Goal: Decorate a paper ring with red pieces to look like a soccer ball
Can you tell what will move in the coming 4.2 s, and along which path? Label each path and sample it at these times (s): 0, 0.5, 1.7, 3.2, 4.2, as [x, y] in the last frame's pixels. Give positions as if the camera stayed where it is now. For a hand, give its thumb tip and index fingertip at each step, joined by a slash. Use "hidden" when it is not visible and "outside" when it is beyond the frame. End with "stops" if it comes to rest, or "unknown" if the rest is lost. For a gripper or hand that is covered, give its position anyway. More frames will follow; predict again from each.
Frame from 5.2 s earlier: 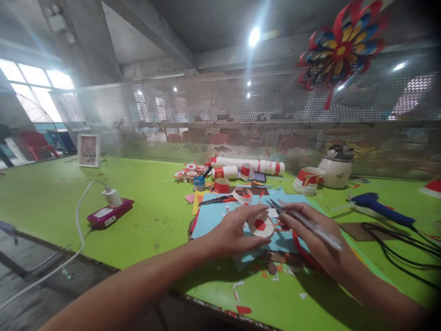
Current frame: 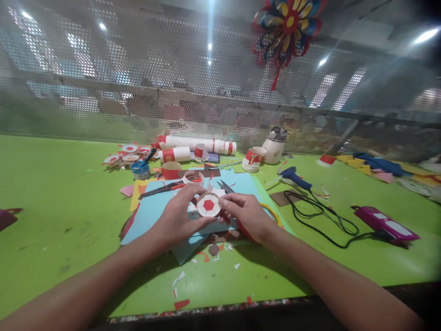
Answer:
white paper ring with red hexagon: [209, 205] [206, 205] [207, 200] [208, 204] [212, 219]
left hand: [214, 214]/[210, 195] [210, 212]/[208, 194] [209, 209]/[207, 192] [209, 214]/[211, 195] [215, 230]/[216, 212]
right hand: [219, 200]/[217, 209] [221, 196]/[221, 210] [222, 195]/[220, 210] [218, 200]/[220, 213] [221, 173]/[225, 187]

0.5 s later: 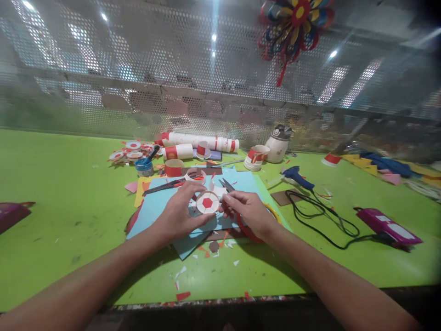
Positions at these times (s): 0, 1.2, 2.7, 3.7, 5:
white paper ring with red hexagon: [207, 203] [208, 199] [209, 203] [213, 216] [209, 220]
left hand: [211, 210]/[209, 193] [210, 208]/[209, 191] [210, 212]/[212, 194] [215, 228]/[217, 210] unknown
right hand: [222, 196]/[222, 208] [223, 194]/[221, 208] [219, 199]/[221, 212] [222, 172]/[226, 185] [234, 174]/[235, 182]

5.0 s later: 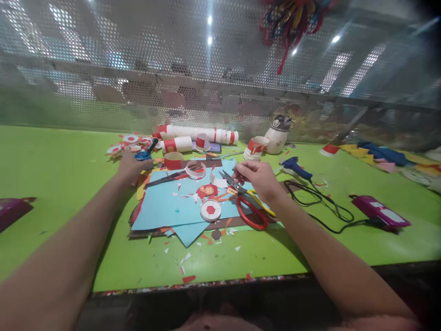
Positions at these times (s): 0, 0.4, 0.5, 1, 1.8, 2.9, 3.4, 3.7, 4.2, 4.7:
white paper ring with red hexagon: [211, 211] [211, 211] [211, 211] [211, 211] [211, 211] [211, 211] [211, 211] [211, 211] [212, 209] [188, 189]
blue paint jar: hidden hidden [140, 155] [197, 170] [211, 193] [169, 159] [141, 155] [140, 155] [141, 159] [141, 159]
black marker with paint-covered tip: hidden hidden [150, 143] [215, 158] [238, 180] [182, 143] [148, 144] stops
right hand: [234, 165]/[235, 173] [236, 168]/[236, 176] [236, 168]/[236, 176] [232, 170]/[231, 162] [236, 183]/[234, 178] [233, 174]/[228, 168] [232, 180]/[228, 183] [242, 171]/[243, 179] [243, 171]/[243, 178] [214, 164]/[214, 165]

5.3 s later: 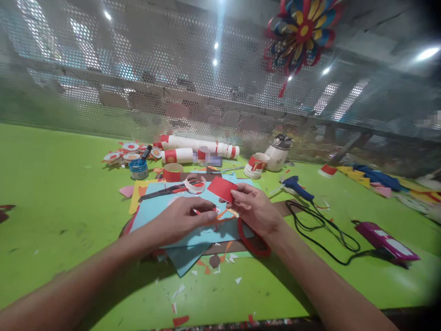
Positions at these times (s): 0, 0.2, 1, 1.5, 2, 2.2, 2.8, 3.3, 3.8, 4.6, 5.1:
red and white paper cup piece: [222, 188] [215, 194] [201, 189] [205, 189] [208, 191] [201, 193] [175, 171] [190, 177] [190, 185] [194, 181] [202, 190]
large red and yellow scissors: [247, 228] [247, 228] [246, 214] [244, 209] [264, 193] [274, 198] [258, 195] [257, 211] [256, 213] [255, 217] [246, 223]
left hand: [216, 212]/[219, 216] [219, 201]/[222, 208] [205, 196]/[195, 197] [209, 196]/[205, 195] [206, 198]/[207, 197] [201, 195]/[200, 194] [182, 179]/[178, 167] [195, 188]/[191, 171] [194, 191]/[192, 179] [197, 191]/[193, 176] [203, 195]/[206, 184]
right hand: [230, 192]/[233, 192] [224, 202]/[226, 203] [262, 239]/[252, 222] [252, 219]/[252, 211] [263, 210]/[255, 194] [263, 204]/[258, 210] [249, 200]/[244, 199] [249, 220]/[244, 215] [247, 221]/[245, 218] [246, 228]/[247, 227] [239, 233]/[236, 226]

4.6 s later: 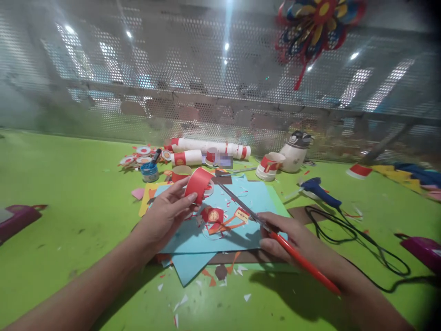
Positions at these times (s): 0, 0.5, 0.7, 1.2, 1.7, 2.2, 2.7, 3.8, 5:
red and white paper cup piece: [198, 185] [207, 194] [207, 196] [205, 191] [206, 192] [209, 193] [211, 194] stops
large red and yellow scissors: [265, 227] [257, 233] [261, 234] [256, 237] [255, 241] [255, 242] [257, 243] stops
left hand: [201, 196]/[198, 179] [207, 200]/[211, 188] [206, 200]/[211, 190] [205, 199]/[205, 192] [203, 197]/[202, 198] [205, 199]/[204, 198] [204, 199]/[208, 197] [206, 198]/[210, 202] [206, 200]/[207, 200]
right hand: [255, 238]/[258, 236] [247, 243]/[245, 235] [249, 242]/[245, 236] [244, 253]/[239, 238] [244, 260]/[235, 244] [245, 255]/[240, 249] [244, 254]/[242, 249] [242, 258]/[245, 254] [246, 259]/[240, 245]

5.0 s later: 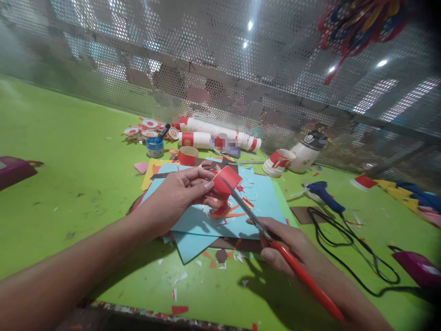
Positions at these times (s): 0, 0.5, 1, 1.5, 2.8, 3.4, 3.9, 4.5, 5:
red and white paper cup piece: [227, 181] [226, 179] [215, 161] [229, 167] [235, 170] stops
left hand: [220, 183]/[218, 184] [223, 184]/[216, 188] [216, 175]/[213, 174] [229, 177]/[228, 180] [237, 181]/[231, 187] [236, 181]/[230, 189] stops

